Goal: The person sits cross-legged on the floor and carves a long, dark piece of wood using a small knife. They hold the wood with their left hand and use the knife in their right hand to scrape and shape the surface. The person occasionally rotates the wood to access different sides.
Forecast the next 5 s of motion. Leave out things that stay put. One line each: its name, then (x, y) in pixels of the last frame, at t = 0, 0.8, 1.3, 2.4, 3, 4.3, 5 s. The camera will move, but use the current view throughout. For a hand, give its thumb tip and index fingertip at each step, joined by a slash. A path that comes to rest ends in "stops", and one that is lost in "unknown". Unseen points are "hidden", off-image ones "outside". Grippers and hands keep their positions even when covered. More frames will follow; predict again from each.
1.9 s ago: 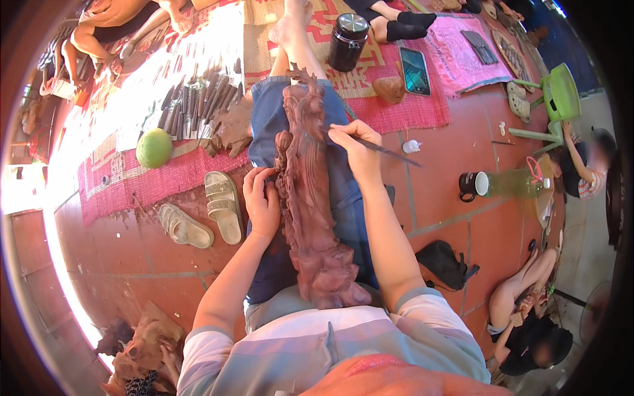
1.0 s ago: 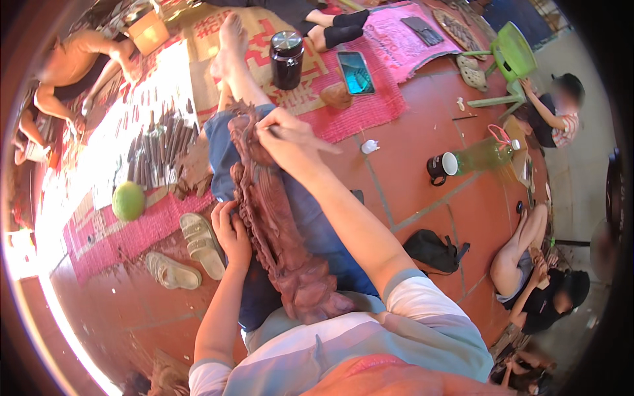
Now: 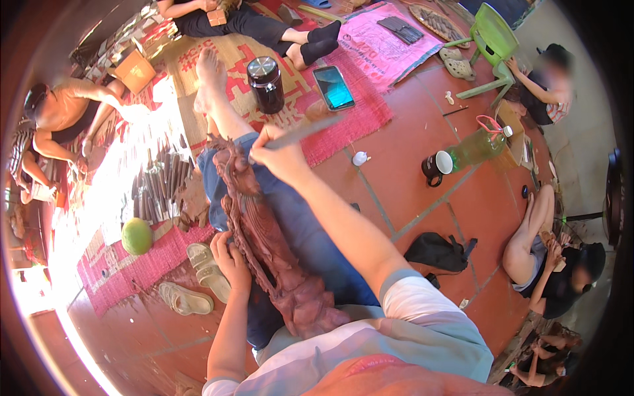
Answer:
dark carved wooden statue: (266, 243) (258, 241) (272, 240) (275, 242) (276, 241) (263, 258) (260, 242)
flat steel carving knife: (297, 135) (284, 168) (304, 191) (291, 171) (339, 192) (299, 228) (292, 225)
left hand: (231, 246)/(229, 234) (226, 251)/(223, 239) (232, 243)/(230, 231) (249, 244)/(241, 226) (248, 245)/(241, 227) (289, 291)/(288, 273) (277, 261)/(251, 230)
right hand: (252, 150)/(259, 150) (264, 166)/(267, 164) (301, 180)/(296, 182) (259, 163)/(265, 161) (307, 180)/(309, 181) (266, 225)/(269, 219) (260, 224)/(263, 223)

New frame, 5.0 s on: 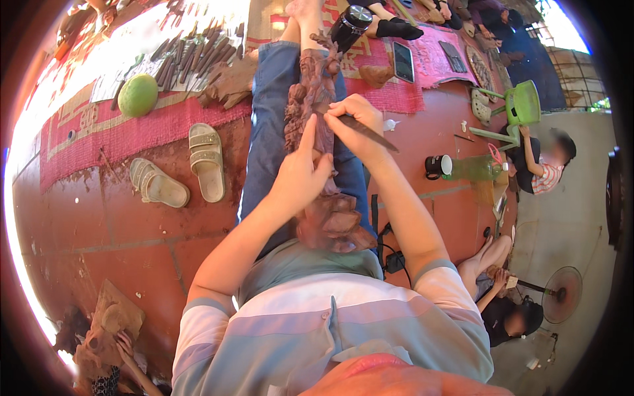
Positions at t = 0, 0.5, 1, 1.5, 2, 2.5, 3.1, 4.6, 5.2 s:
dark carved wooden statue: (317, 134) (315, 135) (312, 135) (317, 153) (316, 153) (316, 154) (316, 142) (314, 154) (316, 153)
flat steel carving knife: (363, 130) (372, 147) (362, 147) (361, 135) (361, 134) (357, 136) (364, 134) (362, 165) (361, 151)
left hand: (326, 158)/(313, 119) (343, 164)/(330, 125) (337, 164)/(322, 126) (291, 155)/(289, 127) unknown
right hand: (330, 116)/(337, 116) (337, 129)/(342, 126) (333, 127)/(336, 124) (331, 122)/(335, 121) (331, 119)/(336, 118) (329, 120)/(332, 117) (335, 114)/(340, 116) (334, 153)/(338, 152) (332, 135)/(337, 133)

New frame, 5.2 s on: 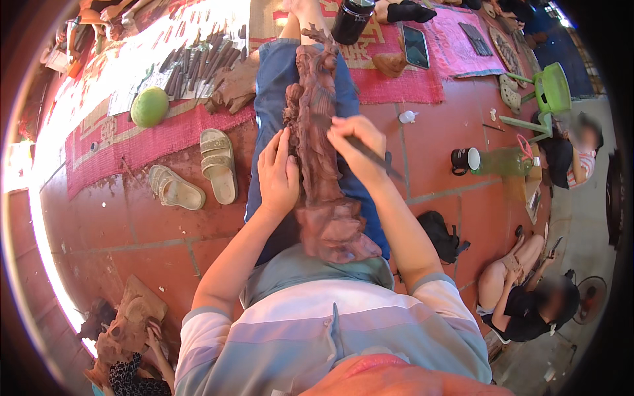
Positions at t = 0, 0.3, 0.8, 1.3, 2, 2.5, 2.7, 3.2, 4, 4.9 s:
dark carved wooden statue: (319, 153) (319, 154) (316, 153) (317, 152) (316, 155) (314, 153) (315, 153) (312, 144) (300, 153) (311, 156)
flat steel carving knife: (365, 150) (364, 146) (366, 171) (363, 145) (361, 155) (371, 169) (364, 162) (388, 167) (369, 149) (378, 171)
left hand: (289, 160)/(285, 130) (289, 160)/(284, 130) (288, 160)/(284, 131) (287, 159)/(285, 129) (288, 159)/(285, 130) (285, 159)/(282, 129) (286, 159)/(284, 130) (328, 184)/(326, 171) (296, 187)/(273, 148) (326, 142)/(316, 100)
right hand: (332, 134)/(337, 132) (331, 134)/(337, 132) (336, 158)/(339, 156) (332, 133)/(336, 131) (330, 139)/(335, 135) (342, 161)/(345, 160) (334, 150)/(337, 148) (369, 153)/(369, 154) (335, 136)/(341, 137) (371, 164)/(371, 164)

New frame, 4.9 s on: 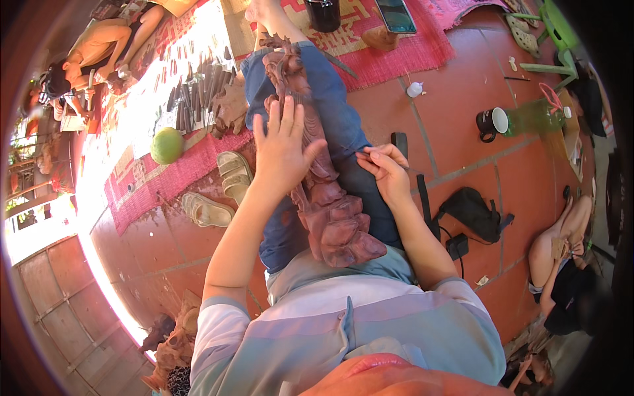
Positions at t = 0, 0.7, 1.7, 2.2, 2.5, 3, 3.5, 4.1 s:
flat steel carving knife: (384, 160) (413, 193) (402, 173) (370, 181) (378, 187) (382, 176) (373, 186) (375, 173)
left hand: (319, 145)/(296, 106) (257, 213)/(268, 202) (300, 198)/(309, 181) (297, 194)/(303, 181) (302, 204)/(297, 186) (303, 205)/(292, 185) (304, 206)/(286, 180) (303, 207)/(286, 182)
right hand: (376, 155)/(375, 155) (408, 182)/(407, 183) (401, 164)/(393, 165) (373, 176)/(372, 176) (347, 179)/(352, 177) (345, 178)/(349, 175) (335, 181)/(338, 177) (335, 174)/(340, 172)

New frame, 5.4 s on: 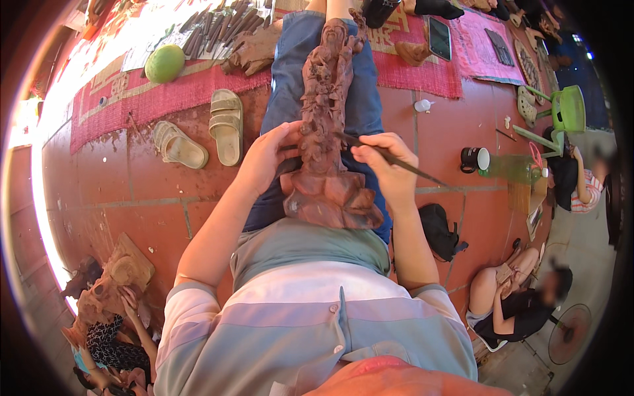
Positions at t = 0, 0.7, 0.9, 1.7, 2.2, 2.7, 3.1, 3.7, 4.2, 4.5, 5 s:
flat steel carving knife: (390, 158) (384, 178) (365, 174) (380, 185) (361, 192) (359, 186) (361, 182) (366, 189) (450, 169) (429, 169) (397, 193)
left hand: (287, 125)/(303, 121) (307, 129)/(321, 118) (309, 129)/(322, 119) (297, 121)/(317, 120) (297, 122)/(318, 120) (304, 125)/(320, 119) (302, 122)/(320, 120) (297, 122)/(315, 121) (273, 102)/(283, 105) (302, 107)/(299, 119) (323, 105)/(315, 111)
right hand: (362, 147)/(363, 138) (348, 155)/(347, 143) (344, 154)/(341, 144) (343, 162)/(340, 153) (339, 167)/(339, 159) (333, 162)/(337, 153) (336, 159)/(342, 157) (339, 169)/(345, 167) (444, 155)/(443, 140) (433, 153)/(421, 133) (394, 171)/(381, 146)

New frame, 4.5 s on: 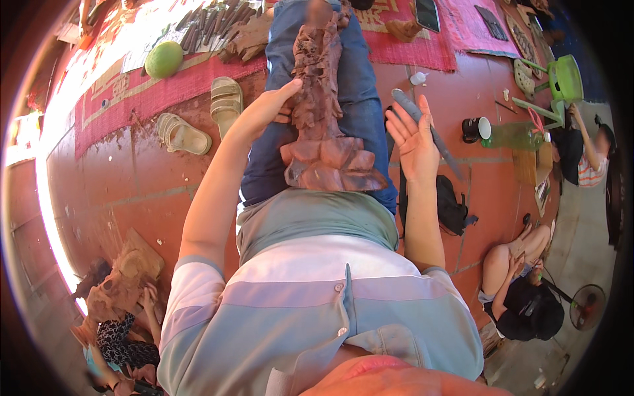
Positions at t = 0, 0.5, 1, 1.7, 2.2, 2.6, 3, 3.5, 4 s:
dark carved wooden statue: (318, 97) (325, 98) (335, 98) (298, 86) (278, 77) (289, 59) (304, 50) (292, 56) (291, 52)
flat steel carving knife: (428, 132) (398, 155) (406, 152) (398, 157) (534, 175) (570, 150) (538, 110) (425, 74) (400, 91)
left hand: (298, 80)/(297, 96) (317, 76)/(311, 87) (313, 79)/(333, 83) (275, 92)/(297, 87) (249, 78)/(272, 70) (269, 60)/(283, 57) (293, 54)/(305, 58) (278, 59)/(291, 64) (278, 62)/(282, 57)
right hand: (429, 114)/(417, 99) (391, 132)/(378, 112) (399, 129)/(382, 106) (370, 123)/(346, 99) (551, 168)/(539, 111) (584, 165)/(577, 117) (551, 109)/(531, 77) (417, 61)/(390, 63) (378, 85)/(369, 86)

